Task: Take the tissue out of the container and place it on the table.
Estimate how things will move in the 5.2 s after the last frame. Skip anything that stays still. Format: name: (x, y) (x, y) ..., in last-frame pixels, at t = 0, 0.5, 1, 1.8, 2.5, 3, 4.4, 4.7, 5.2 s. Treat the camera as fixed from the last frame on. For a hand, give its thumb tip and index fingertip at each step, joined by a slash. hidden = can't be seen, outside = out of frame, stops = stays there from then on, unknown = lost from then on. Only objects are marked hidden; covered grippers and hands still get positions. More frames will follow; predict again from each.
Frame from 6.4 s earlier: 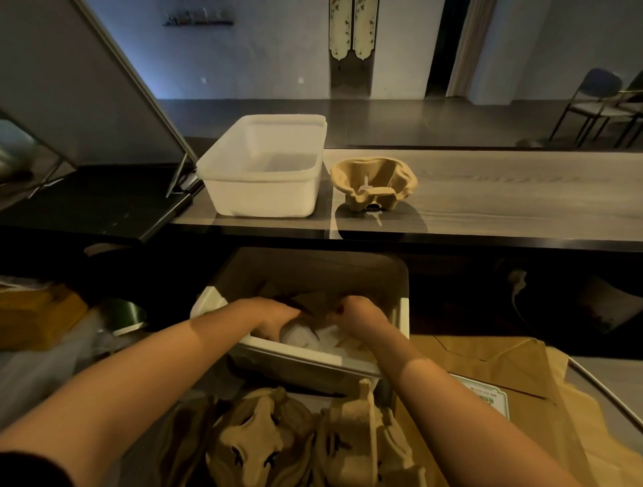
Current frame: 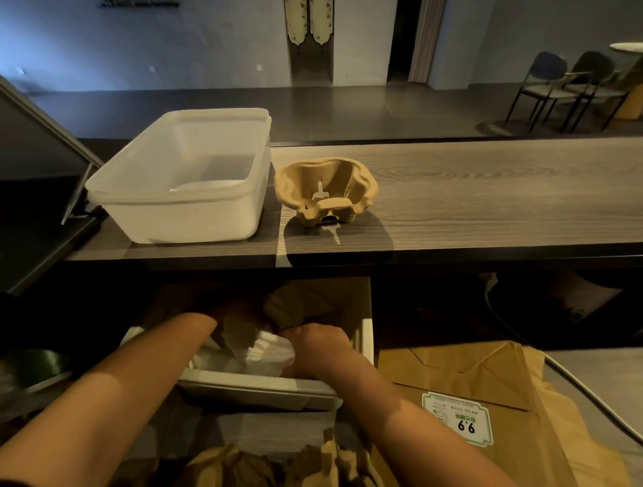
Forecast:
bunch of white tissues: (259, 346) (254, 331) (253, 324) (246, 348) (276, 366) hidden outside outside outside
right hand: (279, 367)/(283, 341) (281, 351)/(272, 314) (290, 358)/(284, 314) (305, 403)/(315, 343) (381, 485)/(417, 359) unknown

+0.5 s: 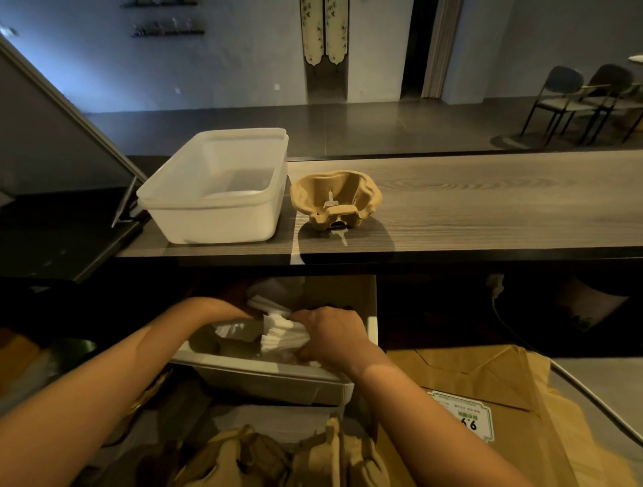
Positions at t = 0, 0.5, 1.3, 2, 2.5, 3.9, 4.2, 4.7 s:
bunch of white tissues: (269, 326) (269, 318) (263, 332) (290, 328) outside outside outside outside
left hand: (261, 313)/(253, 281) (249, 330)/(235, 290) (216, 355)/(210, 293) (184, 371)/(148, 258) outside/(409, 455) outside outside outside
right hand: (293, 345)/(285, 312) (301, 348)/(297, 309) (314, 378)/(323, 328) (366, 408)/(397, 321) unknown

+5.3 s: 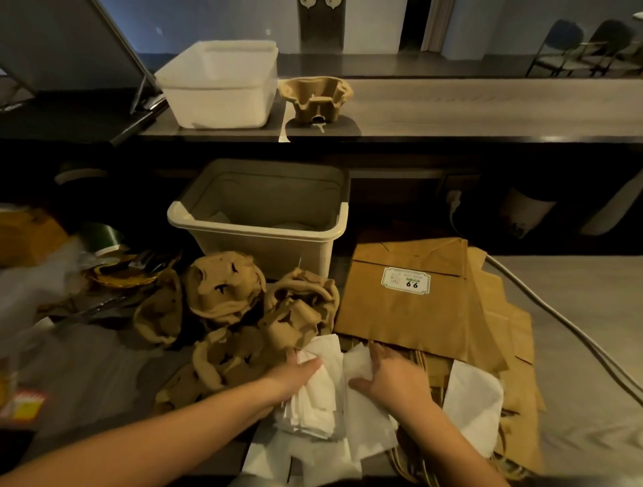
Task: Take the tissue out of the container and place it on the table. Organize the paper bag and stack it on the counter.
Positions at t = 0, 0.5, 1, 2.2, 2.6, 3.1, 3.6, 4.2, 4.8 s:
bunch of white tissues: (330, 402) (333, 437) (336, 449) (344, 375) (353, 377) (399, 368) (428, 313) stops
single white tissue: (473, 404) (465, 416) (462, 413) hidden hidden hidden hidden hidden hidden
wide brown paper bags with label: (404, 296) (404, 296) (404, 296) (404, 296) (404, 296) (399, 296) (437, 297) (438, 300) (477, 290)
left hand: (318, 353)/(291, 346) (318, 356)/(302, 323) (326, 349)/(342, 347) (380, 392)/(399, 363) (365, 443)/(386, 426) (384, 423)/(401, 403) (383, 289)/(374, 275) (392, 291)/(384, 289) (377, 293)/(371, 288)
right hand: (346, 368)/(364, 333) (458, 370)/(462, 356) (439, 362)/(429, 357) (420, 308)/(422, 303) (455, 308)/(465, 299) (444, 302)/(457, 302) (499, 290)/(493, 291) (478, 289)/(480, 298) (533, 271)/(522, 274)

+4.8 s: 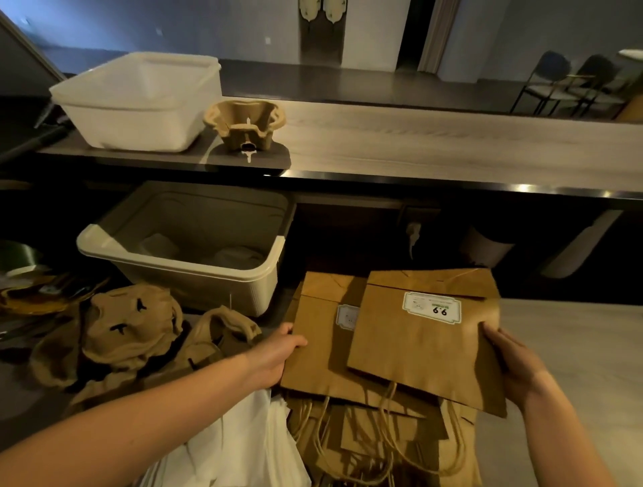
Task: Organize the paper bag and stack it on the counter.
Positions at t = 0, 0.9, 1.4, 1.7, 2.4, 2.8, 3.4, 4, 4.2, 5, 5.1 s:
wide brown paper bags with label: (422, 336) (391, 340) (419, 206) (393, 191) (380, 153) stops
stack of narrow brown paper bags: hidden hidden (390, 367) (390, 367) (379, 351) (378, 353) (400, 369) (413, 338) (364, 339) (318, 335) (320, 332)
left hand: (309, 337)/(307, 328) (372, 376)/(373, 353) (368, 226)/(359, 203) (339, 207)/(349, 222) (318, 253)/(332, 264) (363, 335)/(368, 320) (321, 328)/(321, 314) (346, 297)/(352, 311) (353, 300)/(342, 303) (306, 302)/(301, 299) (304, 300)/(301, 298)
right hand: (477, 323)/(468, 323) (441, 336)/(430, 337) (491, 296)/(472, 266) (459, 231)/(453, 223) (409, 298)/(411, 306) (392, 346)/(424, 329) (440, 348)/(434, 352) (446, 323)/(435, 324) (394, 314)/(391, 305) (358, 341)/(378, 308) (359, 343)/(381, 308)

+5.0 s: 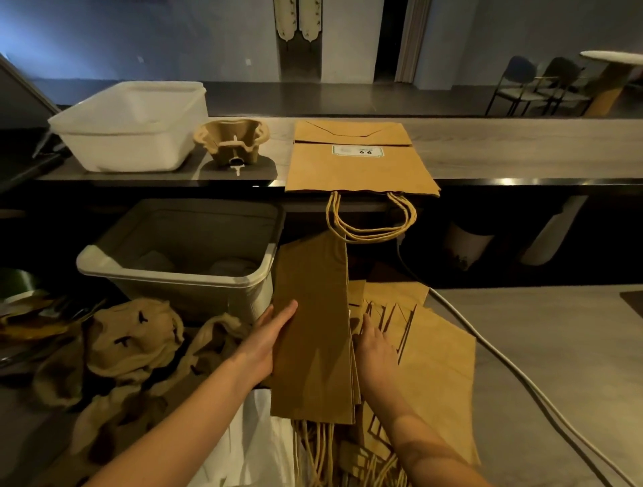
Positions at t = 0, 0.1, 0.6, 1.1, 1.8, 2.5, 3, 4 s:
stack of narrow brown paper bags: (313, 331) (315, 328) (317, 332) (340, 342) (324, 346) (338, 352) (346, 351) (336, 349)
plain narrow brown paper bag: (437, 377) (437, 377) (437, 377) (437, 377) (424, 391) (420, 373) (385, 345) hidden
plain narrow brown paper bag: hidden hidden hidden hidden hidden hidden (411, 329) (427, 370)
left hand: (300, 302)/(296, 301) (298, 301)/(296, 301) (297, 299)/(295, 303) (316, 309)/(300, 308) (306, 316)/(299, 317) (320, 317)/(318, 321) (322, 319)/(318, 318) (316, 315)/(327, 321)
right hand: (353, 338)/(370, 305) (355, 340)/(372, 304) (366, 311)/(356, 308) (409, 332)/(393, 337) (429, 376)/(459, 368) (445, 347)/(437, 339) (385, 334)/(372, 328) (445, 354)/(454, 352)

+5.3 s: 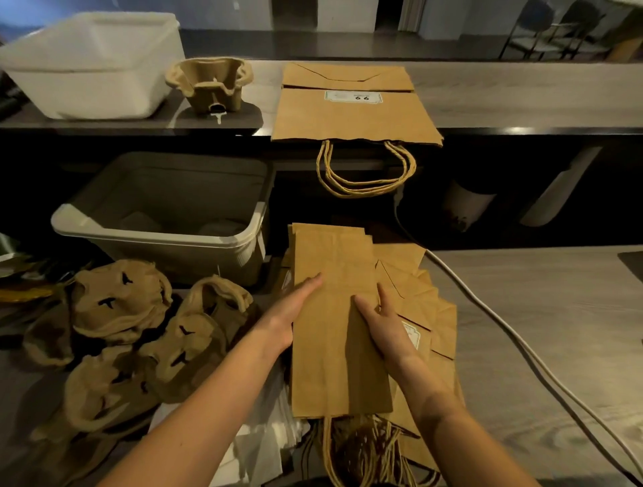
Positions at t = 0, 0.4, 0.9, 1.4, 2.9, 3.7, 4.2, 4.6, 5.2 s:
stack of narrow brown paper bags: (337, 321) (341, 315) (314, 296) (312, 301) (332, 308) (317, 300) (315, 299) (313, 299) (320, 304)
plain narrow brown paper bag: (342, 326) (341, 318) (314, 298) (312, 303) hidden hidden hidden hidden hidden
narrow brown paper bag with label: (410, 331) (410, 331) (397, 344) (394, 334) (333, 305) (317, 298) (316, 296) (313, 296) (321, 304)
bunch of narrow labelled paper bags: hidden hidden hidden hidden (399, 352) (386, 345) (415, 358) (408, 348) (417, 310)
left hand: (326, 275)/(322, 278) (331, 284)/(309, 280) (302, 272)/(291, 262) (299, 274)/(289, 263) (324, 272)/(290, 269) (303, 275)/(288, 269) (300, 274)/(284, 266) (302, 272)/(278, 268) (312, 273)/(286, 260)
right hand: (356, 293)/(370, 280) (352, 293)/(356, 283) (412, 325)/(432, 323) (416, 310)/(415, 304) (377, 266)/(371, 261) (385, 316)/(396, 324) (428, 318)/(435, 328) (427, 319)/(425, 318) (442, 274)/(432, 281)

